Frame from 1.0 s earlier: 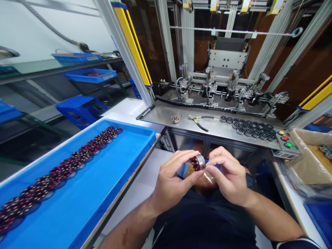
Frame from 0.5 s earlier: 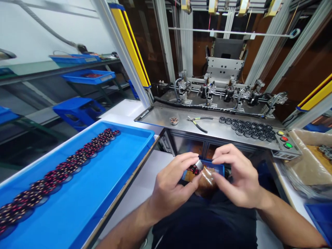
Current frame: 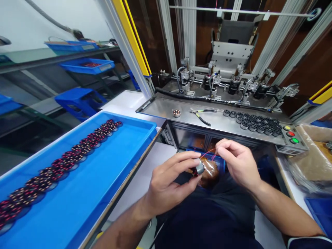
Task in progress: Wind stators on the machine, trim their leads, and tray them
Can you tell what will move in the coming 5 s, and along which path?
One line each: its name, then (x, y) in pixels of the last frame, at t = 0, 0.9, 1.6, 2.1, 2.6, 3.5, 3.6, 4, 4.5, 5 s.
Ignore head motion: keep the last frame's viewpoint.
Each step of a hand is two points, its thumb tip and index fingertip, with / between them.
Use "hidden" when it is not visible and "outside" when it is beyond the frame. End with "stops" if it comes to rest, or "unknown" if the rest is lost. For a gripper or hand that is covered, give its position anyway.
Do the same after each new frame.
copper-wound stator: (198, 168) (173, 155) (129, 164) (134, 156) (166, 147) (178, 153) (177, 155) (176, 160) (177, 162) (181, 165)
green-handled wire cutters: (201, 115) (201, 115) (203, 112) (205, 110) (208, 174) (205, 173) (204, 174) (201, 176) stops
left hand: (198, 174)/(201, 164) (176, 161)/(174, 147) (127, 163)/(137, 152) (133, 155)/(137, 146) (171, 154)/(167, 137) (182, 161)/(180, 143) (179, 160)/(177, 146) (176, 162)/(177, 154) (178, 165)/(179, 157) (181, 170)/(183, 161)
right hand: (216, 153)/(217, 155) (205, 120)/(208, 115) unknown

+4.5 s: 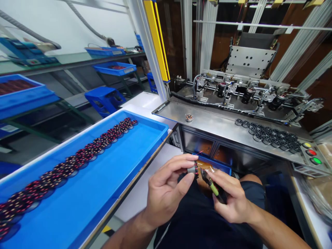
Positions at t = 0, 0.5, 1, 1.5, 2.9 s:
green-handled wire cutters: (213, 186) (212, 188) (223, 179) (228, 195) (220, 194)
left hand: (193, 174)/(195, 166) (195, 180)/(199, 171) (196, 182)/(192, 165) (194, 176)/(198, 169) (192, 177)/(194, 168)
right hand: (215, 196)/(207, 174) (214, 199)/(207, 173) (223, 191)/(217, 168) (235, 220)/(228, 184) (226, 219)/(209, 186)

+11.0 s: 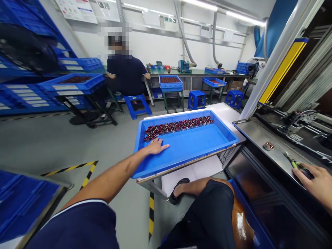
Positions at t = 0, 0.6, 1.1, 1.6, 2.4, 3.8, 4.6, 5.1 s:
green-handled wire cutters: (297, 165) (296, 166) (302, 171) stops
copper-wound stator: (268, 146) (268, 146) (275, 145) outside outside outside outside outside
left hand: (168, 146)/(166, 141) (247, 135)/(246, 129) (281, 155)/(283, 142) outside outside outside outside outside
right hand: (295, 169)/(299, 165) (303, 164)/(309, 161) outside/(288, 244) outside outside outside outside outside

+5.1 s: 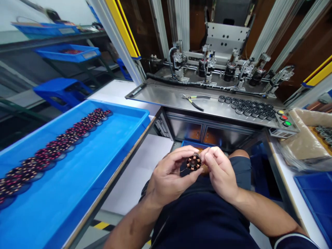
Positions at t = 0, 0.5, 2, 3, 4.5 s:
copper-wound stator: (193, 163) (197, 164) (187, 161) (203, 165) (203, 151)
left hand: (199, 170)/(194, 154) (201, 172)/(197, 155) (195, 169)/(192, 149) (209, 181)/(213, 157) (190, 163)/(203, 146)
right hand: (208, 154)/(205, 161) (206, 156)/(208, 162) (202, 161)/(201, 162) (212, 182)/(208, 178) (217, 149)/(213, 156)

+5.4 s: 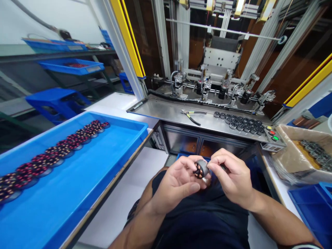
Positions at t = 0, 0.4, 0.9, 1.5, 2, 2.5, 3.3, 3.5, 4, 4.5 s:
copper-wound stator: (201, 169) (203, 173) (205, 170) (204, 168) (204, 180) (200, 166) (201, 177) (205, 170) (205, 172) (210, 168)
left hand: (200, 186)/(195, 171) (197, 169)/(208, 171) (204, 184)/(203, 169) (206, 180)/(210, 166) (196, 165)/(215, 184) (178, 167)/(190, 153) (193, 153)/(216, 172) (200, 166)/(214, 172) (200, 160)/(218, 179) (205, 180)/(204, 155)
right hand: (210, 162)/(210, 170) (212, 169)/(209, 172) (215, 173)/(212, 175) (215, 172)/(216, 175) (211, 173)/(213, 177) (209, 159)/(216, 167) (209, 162)/(211, 169) (212, 163)/(215, 169) (213, 158)/(216, 167) (218, 155)/(219, 164)

